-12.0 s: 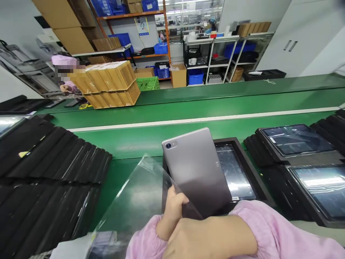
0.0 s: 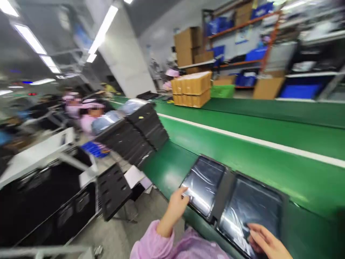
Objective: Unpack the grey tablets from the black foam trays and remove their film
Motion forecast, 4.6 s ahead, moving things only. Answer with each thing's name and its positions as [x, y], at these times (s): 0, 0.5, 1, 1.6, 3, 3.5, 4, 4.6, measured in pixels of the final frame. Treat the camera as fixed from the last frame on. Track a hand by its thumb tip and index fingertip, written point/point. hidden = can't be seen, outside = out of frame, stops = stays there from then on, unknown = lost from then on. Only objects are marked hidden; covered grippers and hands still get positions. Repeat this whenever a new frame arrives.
clear film with white label: [203, 185] [203, 185] [199, 185] [208, 175] stops
clear film with white label: [252, 214] [252, 214] [252, 214] [252, 214] [252, 214] [241, 165] [241, 204] [228, 219]
left hand: [186, 200]/[189, 191] [194, 175]/[193, 165] [195, 173]/[193, 163] [203, 160]/[202, 153] unknown
right hand: [251, 232]/[244, 231] [228, 170]/[227, 166] [200, 182]/[200, 189] [210, 191]/[206, 191] [284, 205]/[298, 202] [315, 254]/[316, 247] [285, 206]/[282, 205] [270, 231]/[264, 220]

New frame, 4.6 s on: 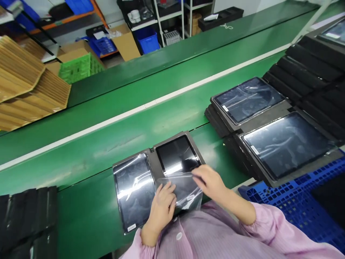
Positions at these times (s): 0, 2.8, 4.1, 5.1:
grey tablet: [135, 191] [121, 211] [147, 202] [138, 212]
grey tablet: [180, 165] [110, 231] [147, 203] [136, 213]
left hand: [172, 199]/[177, 200] [85, 254]/[93, 229] [123, 173]/[124, 160] [114, 171]/[115, 163]
right hand: [195, 178]/[189, 174] outside/[133, 212] [132, 209]/[136, 188] [119, 170]/[119, 162]

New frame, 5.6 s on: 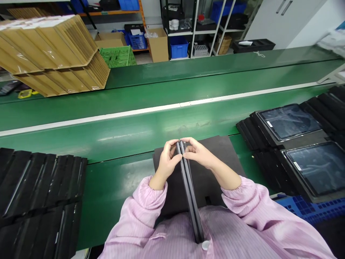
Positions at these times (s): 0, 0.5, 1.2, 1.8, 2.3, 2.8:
grey tablet: [188, 191] [189, 188] [190, 183] [198, 185] [199, 182] [194, 178]
grey tablet: [192, 191] [193, 187] [195, 181] [203, 183] [204, 181] [200, 177]
left hand: [182, 155]/[178, 142] [185, 161]/[180, 141] [187, 194]/[183, 175] [179, 144]/[190, 136] [180, 143]/[189, 133] [185, 170]/[181, 149]
right hand: [183, 157]/[180, 143] [184, 160]/[181, 140] [201, 185]/[194, 161] [191, 143]/[183, 131] [189, 140]/[183, 129] [197, 171]/[187, 148]

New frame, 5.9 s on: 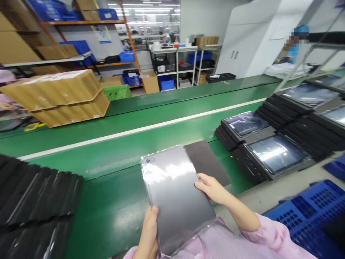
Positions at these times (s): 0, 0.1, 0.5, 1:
grey tablet: [176, 201] [177, 201] [162, 198] [157, 187]
grey tablet: [177, 198] [179, 197] [182, 183] [209, 163]
clear film with white label: hidden hidden [155, 194] [155, 184]
clear film with white label: [176, 196] [179, 197] [182, 183] [209, 163]
left hand: [161, 202]/[160, 205] [162, 198]/[163, 201] [162, 194]/[163, 195] [148, 199]/[141, 201]
right hand: [195, 184]/[193, 183] [194, 180]/[193, 181] [194, 175]/[196, 170] [196, 169]/[193, 161]

